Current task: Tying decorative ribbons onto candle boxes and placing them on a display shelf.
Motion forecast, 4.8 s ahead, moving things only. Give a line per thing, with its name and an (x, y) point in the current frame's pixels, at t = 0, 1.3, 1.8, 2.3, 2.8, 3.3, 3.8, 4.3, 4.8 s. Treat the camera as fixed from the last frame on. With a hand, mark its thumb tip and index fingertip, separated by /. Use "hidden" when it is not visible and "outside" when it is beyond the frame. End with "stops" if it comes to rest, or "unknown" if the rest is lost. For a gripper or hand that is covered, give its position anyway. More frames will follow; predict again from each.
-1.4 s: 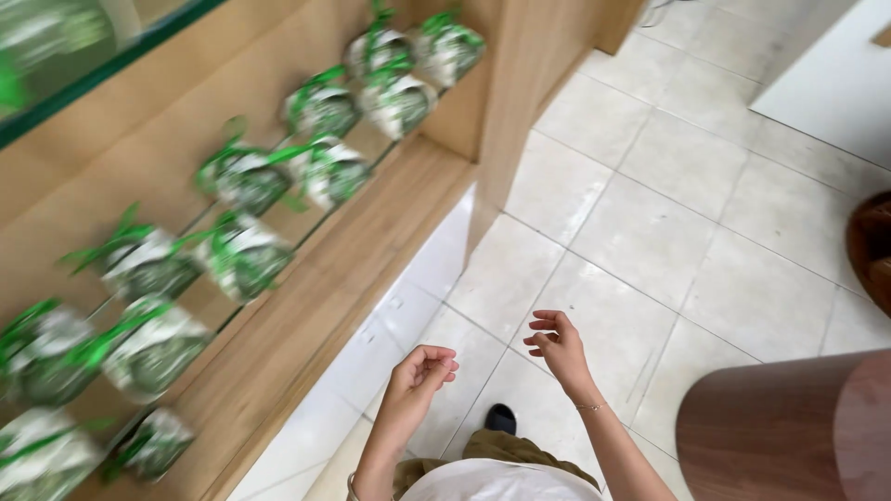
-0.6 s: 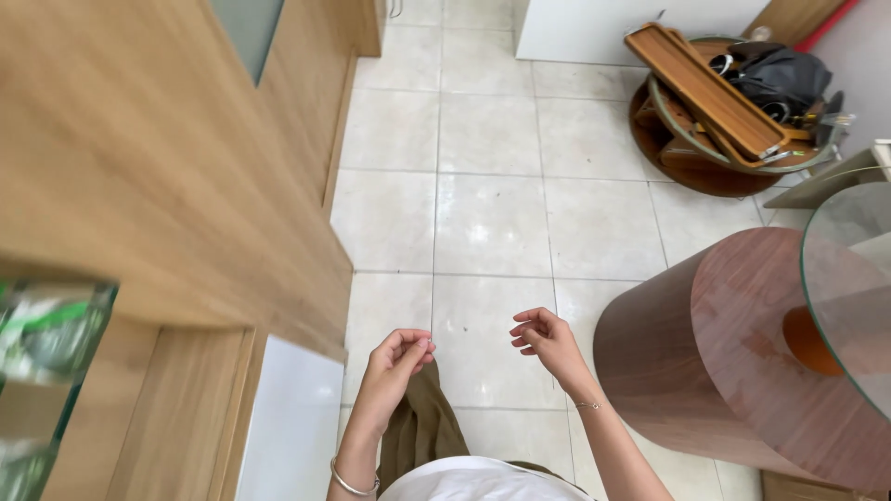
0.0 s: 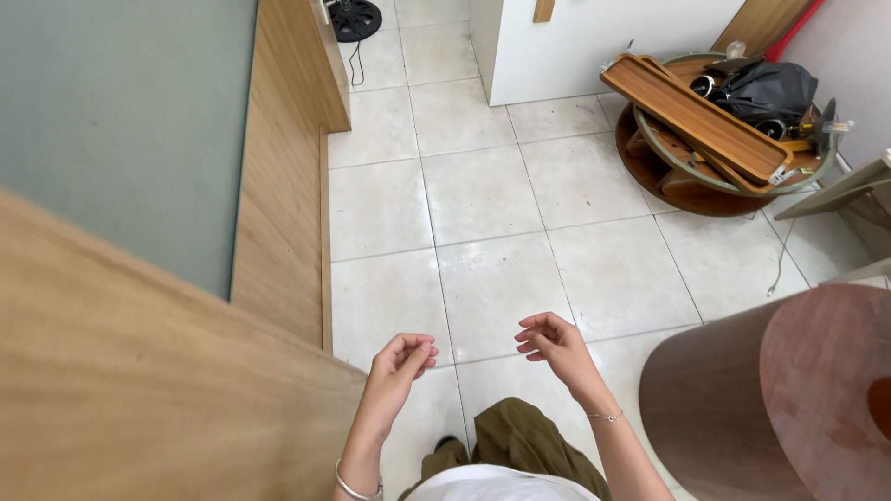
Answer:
left hand: (426, 345)/(434, 343) outside/(404, 1) outside outside outside outside outside outside outside
right hand: (535, 333)/(523, 327) outside outside outside outside outside outside outside outside

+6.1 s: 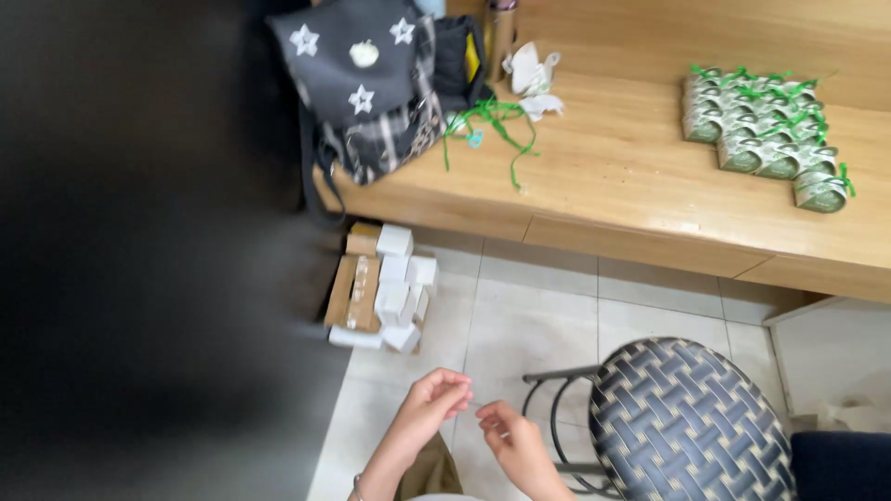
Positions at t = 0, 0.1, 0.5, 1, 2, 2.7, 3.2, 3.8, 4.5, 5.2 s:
green and white patterned candle box: (702, 125) (702, 125) (702, 125) (702, 125) (686, 111) (587, 99) (587, 99) (585, 124) (575, 151) (556, 159)
green ribbon strand: hidden hidden hidden hidden hidden (474, 139) (552, 142) (568, 169) (568, 165) (580, 126)
left hand: (459, 381)/(465, 381) (455, 344)/(461, 346) (454, 256)/(460, 261) (510, 173)/(503, 169) (497, 172)/(488, 171) (486, 164)/(482, 168) (561, 121)/(557, 122) (582, 118)/(582, 111) (576, 127)/(581, 128) (538, 83)/(540, 86)
right hand: (485, 427)/(477, 414) (487, 384)/(480, 371) (538, 299)/(537, 288) (648, 196)/(642, 193) (689, 111)/(690, 106) (562, 130)/(561, 103) (560, 144)/(556, 147) (592, 144)/(588, 146) (582, 142)/(577, 143) (609, 152)/(602, 162)

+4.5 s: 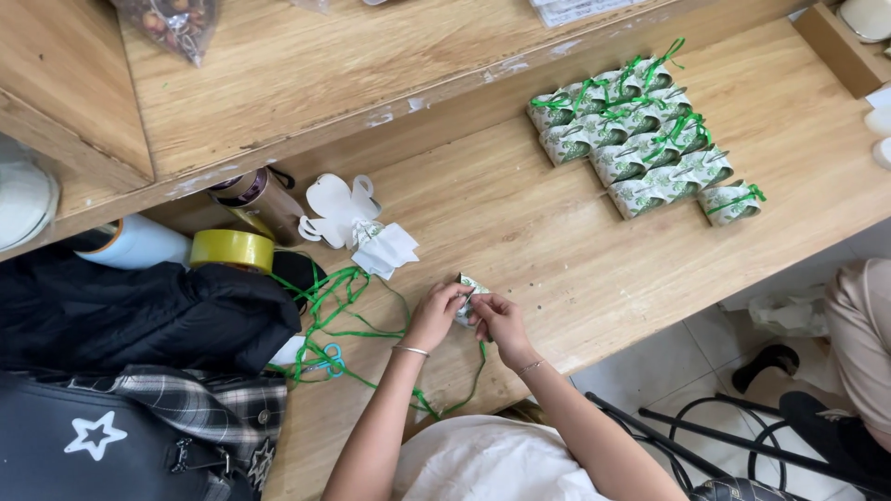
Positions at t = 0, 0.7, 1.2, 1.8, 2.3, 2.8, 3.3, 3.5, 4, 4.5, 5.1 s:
green and white patterned candle box: (469, 298) (446, 308) stops
green ribbon strand: (482, 355) (471, 310) (474, 299) (463, 296) (451, 285) (448, 292) (444, 299) (435, 308) (441, 321) (448, 309) (444, 313)
left hand: (462, 298)/(467, 291) (380, 272)/(384, 269) (418, 284)/(421, 275) (447, 286)/(444, 282) (470, 296)/(462, 274) (458, 303)/(452, 298) (442, 304)/(446, 307) (435, 308)/(439, 314) (433, 317)/(429, 317) (432, 309)/(438, 311) (430, 391)/(425, 395)
right hand: (477, 301)/(471, 302) (528, 333)/(525, 347) (539, 286)/(523, 289) (483, 288)/(471, 278) (464, 295)/(458, 299) (465, 295)/(453, 298) (449, 316)/(439, 272) (443, 321)/(436, 274) (450, 322)/(442, 314) (451, 308)/(443, 305) (460, 240)/(465, 240)

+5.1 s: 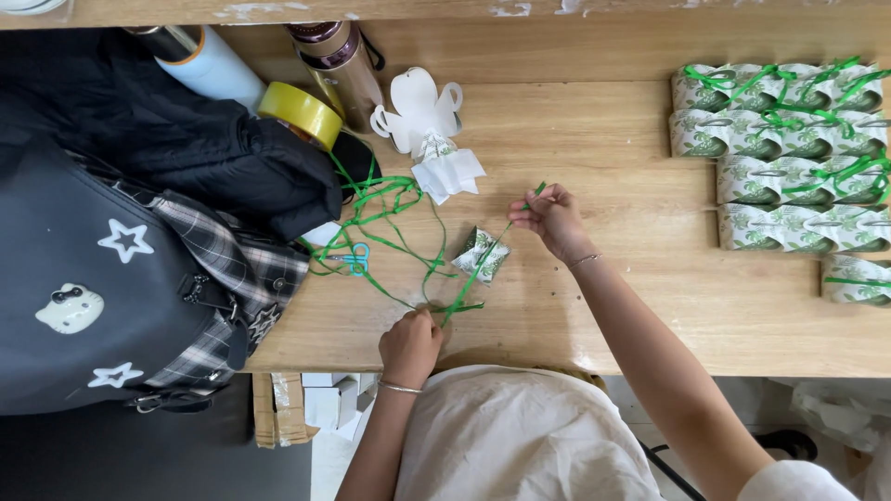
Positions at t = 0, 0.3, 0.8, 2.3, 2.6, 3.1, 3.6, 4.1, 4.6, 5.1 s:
green and white patterned candle box: (480, 256) (480, 256) (480, 256) (478, 237) (480, 236) (488, 241) (484, 241) (485, 240) (492, 239) (493, 239)
green ribbon strand: (482, 260) (480, 260) (486, 235) (483, 233) (484, 233) (489, 231) (489, 235) (485, 239) (492, 226) (495, 226)
left hand: (437, 327)/(431, 328) (425, 332)/(419, 334) (419, 284)/(397, 255) (467, 237)/(465, 238) (469, 236)/(466, 236) (482, 231)/(476, 233) (457, 242)/(451, 243) (455, 240)/(455, 251) (479, 226)/(487, 215) (490, 227)/(488, 220)
right hand: (530, 193)/(535, 196) (537, 183)/(544, 188) (543, 219)/(561, 199) (497, 240)/(506, 236) (500, 243)/(508, 242) (501, 233)/(505, 236) (519, 232)/(520, 235) (518, 230)/(520, 240) (510, 221)/(501, 220) (505, 219)/(496, 213)

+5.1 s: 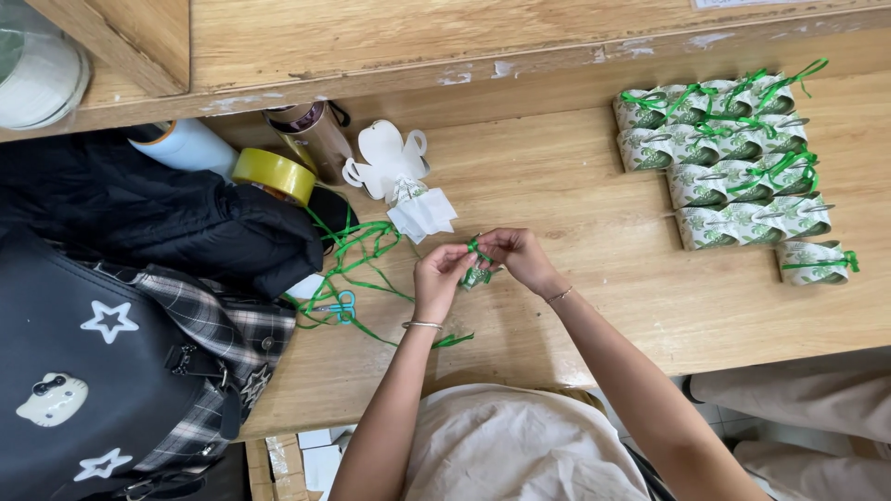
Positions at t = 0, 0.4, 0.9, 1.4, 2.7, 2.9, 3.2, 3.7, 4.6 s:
left hand: (472, 256)/(469, 250) (477, 260)/(464, 240) (476, 262)/(472, 257) (474, 263)/(472, 257) (475, 263)/(477, 256) (477, 265)/(479, 256) (481, 267)/(474, 252) (488, 275)/(487, 277) (482, 299)/(473, 301)
right hand: (485, 247)/(476, 243) (483, 254)/(477, 250) (485, 263)/(478, 258) (483, 249)/(478, 248) (493, 246)/(489, 246) (493, 253)/(489, 247) (492, 258)/(493, 242) (493, 255)/(494, 238) (507, 244)/(495, 221)

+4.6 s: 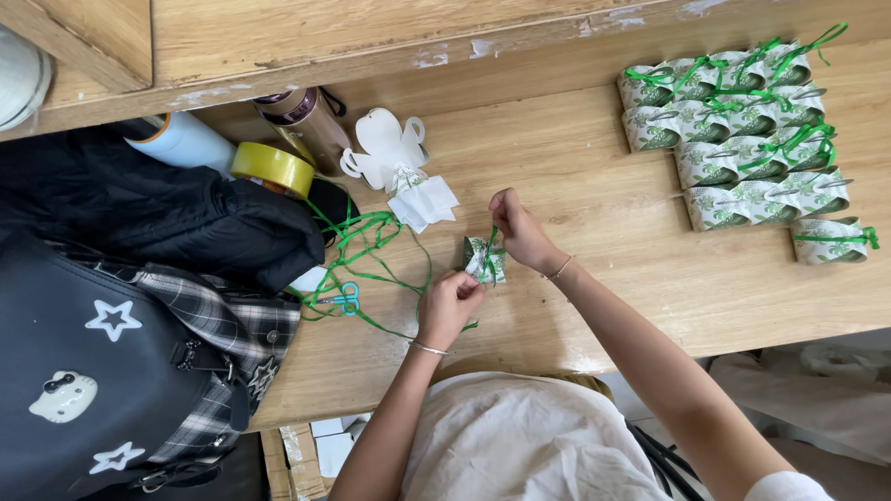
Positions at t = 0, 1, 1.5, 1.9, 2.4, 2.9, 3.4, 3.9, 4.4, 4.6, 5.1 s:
green and white patterned candle box: (484, 260) (484, 260) (478, 259) (477, 263) (434, 340) outside outside outside outside outside outside
green ribbon strand: (487, 253) (482, 255) (481, 258) (482, 261) (421, 318) outside outside outside outside outside outside
left hand: (484, 287)/(475, 289) (467, 289)/(456, 287) (454, 360)/(447, 356) (488, 403)/(481, 396) (402, 363)/(388, 335) outside outside outside outside outside outside
right hand: (508, 231)/(495, 208) (504, 220)/(495, 211) (494, 255)/(482, 248) (488, 257)/(480, 253) (439, 308)/(431, 303) outside/(231, 497) outside outside outside outside outside

